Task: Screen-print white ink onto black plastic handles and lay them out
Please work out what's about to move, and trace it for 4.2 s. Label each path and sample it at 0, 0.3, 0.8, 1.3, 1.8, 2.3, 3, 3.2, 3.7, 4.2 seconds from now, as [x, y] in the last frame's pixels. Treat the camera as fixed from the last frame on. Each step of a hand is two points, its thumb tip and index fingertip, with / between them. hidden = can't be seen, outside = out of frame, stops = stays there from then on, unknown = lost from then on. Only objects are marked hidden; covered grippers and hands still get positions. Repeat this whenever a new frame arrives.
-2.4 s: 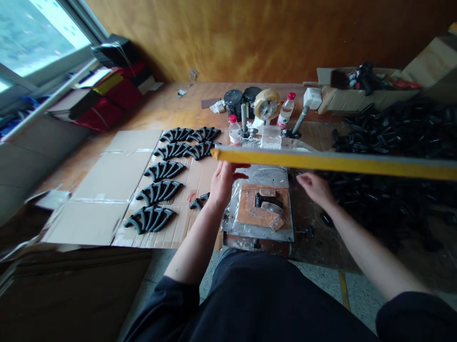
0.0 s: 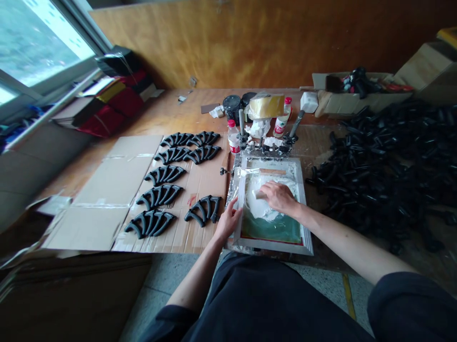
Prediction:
aluminium screen-printing frame: [271, 204] [272, 204] [273, 205] [302, 156] [296, 152] stops
ink-covered squeegee: [263, 194] [275, 213] [263, 181] [268, 138] stops
black plastic handle: [215, 208] [215, 208] [215, 208] [215, 208] [215, 208] [213, 203] [213, 194] stops
black plastic handle: [208, 207] [208, 207] [208, 207] [208, 207] [208, 207] [208, 207] [208, 207] [208, 207] [207, 194] [206, 193]
black plastic handle: [201, 210] [201, 210] [201, 210] [201, 210] [201, 210] [201, 210] [201, 210] [201, 210] [199, 197] [197, 193]
black plastic handle: [194, 216] [194, 216] [194, 216] [194, 216] [194, 216] [194, 216] [194, 216] [194, 216] [194, 202] [191, 198]
black plastic handle: hidden hidden hidden [267, 203] [230, 212] [189, 226] [189, 211] [186, 209] [185, 209] [182, 204]
left hand: [241, 209]/[237, 200] [240, 209]/[238, 200] [240, 208]/[236, 197] [224, 155]/[236, 153] [232, 210]/[240, 215] [192, 223]/[198, 235] [193, 209]/[195, 220] [193, 211]/[193, 215] [214, 209]/[206, 201] [209, 204]/[205, 201]
right hand: [264, 196]/[261, 196] [274, 210]/[269, 213] [263, 188]/[257, 178] [287, 185]/[288, 186] [237, 215]/[239, 217] [206, 213]/[213, 213] [206, 202]/[214, 205] [207, 201]/[215, 203] [207, 196]/[216, 201] [207, 200]/[211, 200]

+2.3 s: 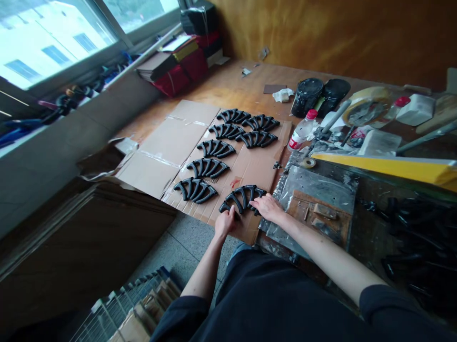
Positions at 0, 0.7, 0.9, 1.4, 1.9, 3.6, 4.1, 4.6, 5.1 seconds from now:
black plastic handle: [260, 195] [261, 186] [262, 185] [263, 183] [261, 183] hidden hidden [273, 163] [273, 163]
black plastic handle: [252, 194] [252, 194] [252, 194] [255, 183] [254, 182] hidden hidden [266, 161] [266, 161]
black plastic handle: [243, 196] [243, 196] [243, 196] [247, 184] [246, 180] hidden hidden [259, 160] [259, 160]
black plastic handle: [236, 199] [236, 199] [236, 199] [239, 186] [238, 181] hidden hidden [252, 160] [252, 160]
black plastic handle: [228, 206] [231, 192] [231, 191] [229, 190] [229, 184] hidden hidden [242, 160] [242, 160]
black plastic handle: hidden hidden hidden hidden hidden hidden hidden [423, 267] [323, 218]
left hand: [234, 206]/[235, 218] [237, 193]/[235, 204] [239, 195]/[236, 198] [259, 201]/[251, 189] [255, 194]/[250, 189] unknown
right hand: [251, 203]/[256, 205] [253, 192]/[258, 196] [255, 191]/[259, 195] [256, 186]/[261, 193] [255, 189]/[257, 191] [436, 258]/[449, 269] [419, 279]/[412, 253] [423, 271]/[415, 253] [329, 227]/[320, 217]

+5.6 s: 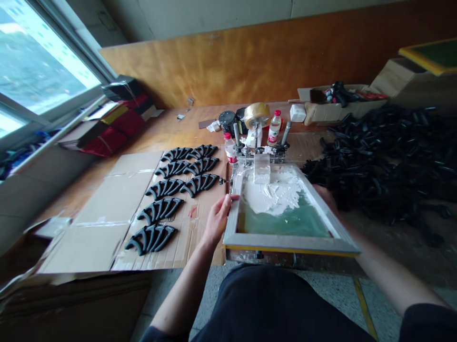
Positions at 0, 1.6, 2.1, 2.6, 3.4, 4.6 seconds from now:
aluminium screen-printing frame: [277, 204] [292, 164] [288, 161] [288, 161] [275, 209] [273, 209]
black plastic handle: hidden [267, 207] [234, 215] [210, 220] stops
left hand: [231, 197]/[239, 199] [220, 163]/[233, 163] [237, 215]/[242, 226] [214, 223]/[210, 231] [236, 205]/[238, 200] [237, 206]/[237, 200]
right hand: [301, 193]/[301, 195] [290, 182]/[292, 184] [279, 207]/[276, 208] [324, 195]/[312, 189] [301, 184]/[294, 179] [268, 175]/[264, 161]

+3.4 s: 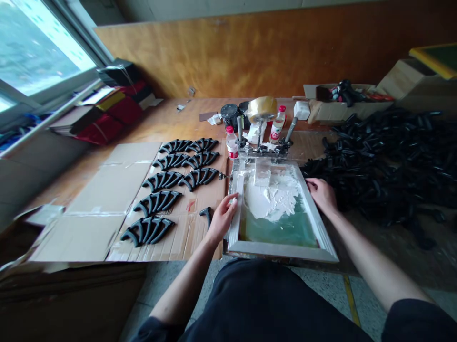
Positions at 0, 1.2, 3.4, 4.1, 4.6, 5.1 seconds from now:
aluminium screen-printing frame: [276, 207] [274, 206] [277, 205] [270, 205] [272, 206] [302, 162]
ink-covered squeegee: [262, 173] [262, 173] [262, 173] [271, 216] [266, 189] [265, 141]
left hand: [237, 201]/[238, 196] [238, 202]/[237, 196] [233, 201]/[238, 199] [240, 213]/[237, 205] [241, 212]/[237, 204] [226, 159]/[234, 157]
right hand: [303, 183]/[295, 177] [270, 172]/[267, 158] [298, 182]/[298, 179] [275, 213]/[271, 218] [263, 197]/[258, 190] [282, 193]/[286, 193]

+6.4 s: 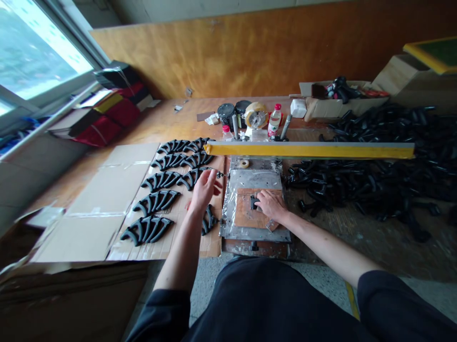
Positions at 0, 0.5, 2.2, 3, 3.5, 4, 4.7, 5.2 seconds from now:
aluminium screen-printing frame: [293, 149] [274, 201] [296, 155] [297, 152] [297, 152] [273, 204] stops
ink-covered squeegee: [259, 136] [259, 136] [259, 136] [259, 136] [259, 136] [259, 136] [263, 212] [258, 186]
black plastic handle: [258, 201] hidden [263, 202] hidden hidden [189, 230] stops
black plastic handle: hidden hidden hidden [310, 194] [262, 200] hidden hidden hidden
left hand: [215, 172]/[219, 174] [232, 199]/[235, 194] [217, 157]/[229, 157] unknown
right hand: [256, 204]/[258, 202] [299, 178]/[295, 179] [276, 189]/[280, 189] [316, 197]/[307, 187] [259, 199]/[269, 199] unknown

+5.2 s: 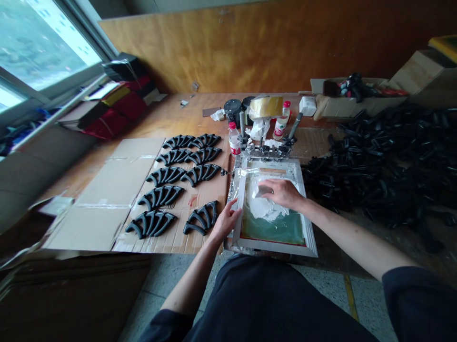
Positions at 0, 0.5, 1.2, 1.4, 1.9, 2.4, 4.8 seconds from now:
aluminium screen-printing frame: [273, 204] [308, 157] [294, 140] stops
ink-covered squeegee: [265, 188] [270, 140] stops
black plastic handle: hidden [268, 203] [189, 234] [190, 239] [196, 236] [198, 237] hidden
left hand: [241, 209]/[238, 200] [222, 153]/[238, 155] [195, 227]/[201, 233] [193, 234]/[199, 245] stops
right hand: [263, 196]/[258, 188] [291, 181]/[293, 182] [217, 219]/[216, 217] [213, 217]/[214, 215] [209, 219]/[213, 215] [209, 218]/[213, 214] [290, 145]/[288, 148]

